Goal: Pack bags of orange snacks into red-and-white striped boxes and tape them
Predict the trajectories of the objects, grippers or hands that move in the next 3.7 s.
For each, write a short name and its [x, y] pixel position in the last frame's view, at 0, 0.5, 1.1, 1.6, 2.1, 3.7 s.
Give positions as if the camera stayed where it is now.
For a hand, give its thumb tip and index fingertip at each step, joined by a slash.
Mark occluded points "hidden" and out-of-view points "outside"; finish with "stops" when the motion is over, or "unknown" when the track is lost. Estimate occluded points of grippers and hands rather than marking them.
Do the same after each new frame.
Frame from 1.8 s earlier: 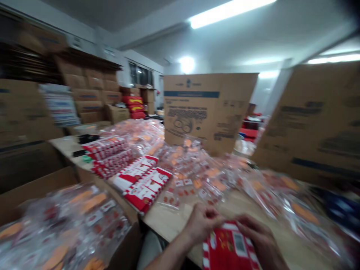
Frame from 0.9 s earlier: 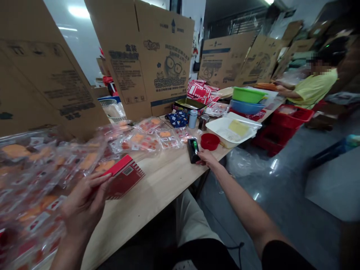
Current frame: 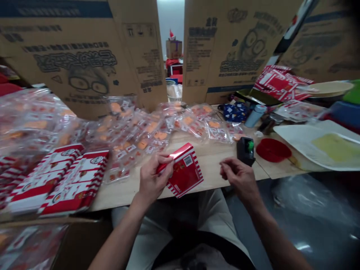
red-and-white striped box: [182, 171] [166, 165] [165, 171] [171, 182] [167, 155] [182, 166]
clear bag of orange snacks: [125, 151] [125, 151] [125, 151] [125, 151] [125, 151] [131, 164]
left hand: [172, 164]/[172, 163] [165, 175]/[166, 177] [158, 169]/[167, 160] [151, 151]/[149, 157] [147, 167]/[145, 160] [133, 170]/[122, 164]
right hand: [223, 165]/[222, 166] [169, 165]/[168, 140] [175, 163]/[179, 133] [180, 171]/[177, 160] [186, 155]/[179, 165] unknown

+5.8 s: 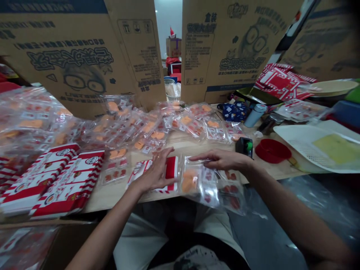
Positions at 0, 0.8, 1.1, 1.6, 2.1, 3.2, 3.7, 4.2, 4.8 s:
red-and-white striped box: [155, 175] [154, 165] [154, 165] [162, 176] [167, 174] [170, 182] [165, 179] [166, 172] [158, 162]
clear bag of orange snacks: [211, 184] [206, 165] [200, 176] [205, 176] [195, 173] [190, 178] [189, 181] [194, 166] [144, 123]
left hand: [177, 180]/[173, 150] [160, 183]/[153, 146] [163, 186]/[147, 147] [171, 195]/[169, 160] [163, 175]/[155, 158] [161, 203]/[158, 170] [158, 198]/[156, 167] [157, 192]/[154, 163] [154, 169]/[152, 163]
right hand: [203, 166]/[190, 158] [209, 152]/[202, 140] [202, 163]/[186, 149] [190, 157]/[185, 164] [207, 162]/[211, 154] [186, 167]/[184, 168] [183, 163]/[183, 162] [200, 162]/[197, 155] [163, 113]/[158, 108]

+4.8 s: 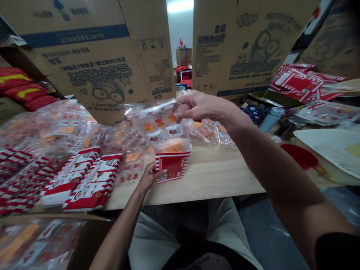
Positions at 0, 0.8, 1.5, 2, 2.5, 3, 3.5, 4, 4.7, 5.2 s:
red-and-white striped box: [172, 165] [159, 167] [157, 171] [160, 170] [160, 170] [159, 171] [170, 181] [175, 189] [176, 189] [179, 184]
clear bag of orange snacks: [161, 129] [138, 138] [138, 141] [144, 141] [148, 156] [157, 160] [166, 179] [171, 188] [173, 185] [175, 182]
left hand: [168, 172]/[165, 166] [138, 148]/[132, 151] [138, 150]/[130, 151] [150, 156]/[138, 148] unknown
right hand: [178, 119]/[174, 115] [169, 144]/[167, 138] [171, 152]/[168, 152] [169, 141]/[161, 122] [164, 144]/[156, 149] [171, 155]/[166, 158] [194, 169]/[190, 172] [199, 182]/[194, 178] [199, 182]/[198, 178] [198, 180]/[195, 175]

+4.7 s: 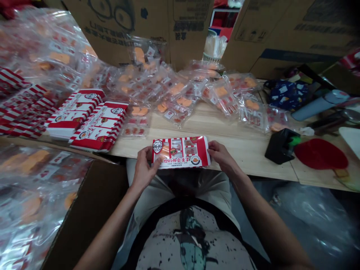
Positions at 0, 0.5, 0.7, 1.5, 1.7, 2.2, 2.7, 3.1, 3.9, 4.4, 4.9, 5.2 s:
red-and-white striped box: [181, 152] [185, 149] [185, 148] [178, 126] [177, 126] [178, 127] [179, 126] [180, 127] [181, 133] [179, 135] [178, 139] [179, 141]
left hand: [160, 158]/[154, 149] [167, 166]/[160, 145] [165, 165]/[160, 146] [173, 130]/[166, 116] [167, 124]/[154, 112] [167, 125]/[165, 115] [167, 126]/[166, 126] [168, 128]/[153, 117] [164, 120]/[165, 115] [173, 130]/[174, 120] [171, 125]/[170, 119] [168, 128]/[175, 125]
right hand: [207, 152]/[206, 148] [207, 150]/[204, 144] [207, 149]/[201, 144] [196, 122]/[183, 111] [192, 124]/[176, 113] [198, 124]/[187, 112] [198, 126]/[194, 131] [204, 125]/[205, 109] [201, 125]/[194, 113] [201, 131]/[186, 124] [197, 123]/[194, 127] [199, 129]/[195, 133]

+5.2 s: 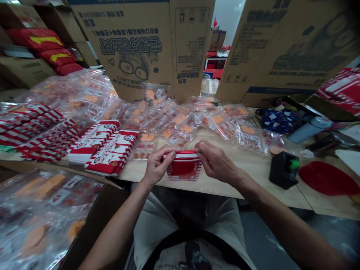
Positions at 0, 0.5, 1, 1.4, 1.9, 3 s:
red-and-white striped box: [184, 166] [183, 167] [219, 157] [222, 157] [221, 155] [216, 158]
left hand: [175, 154]/[181, 152] [178, 163]/[183, 157] [216, 152]/[214, 151] [219, 149]/[217, 147] [215, 149]/[215, 149] [210, 154]/[221, 153]
right hand: [200, 155]/[197, 159] [203, 164]/[193, 160] [285, 165]/[281, 156] [291, 168]/[294, 170] [286, 180]/[288, 182] [217, 153]/[222, 139]

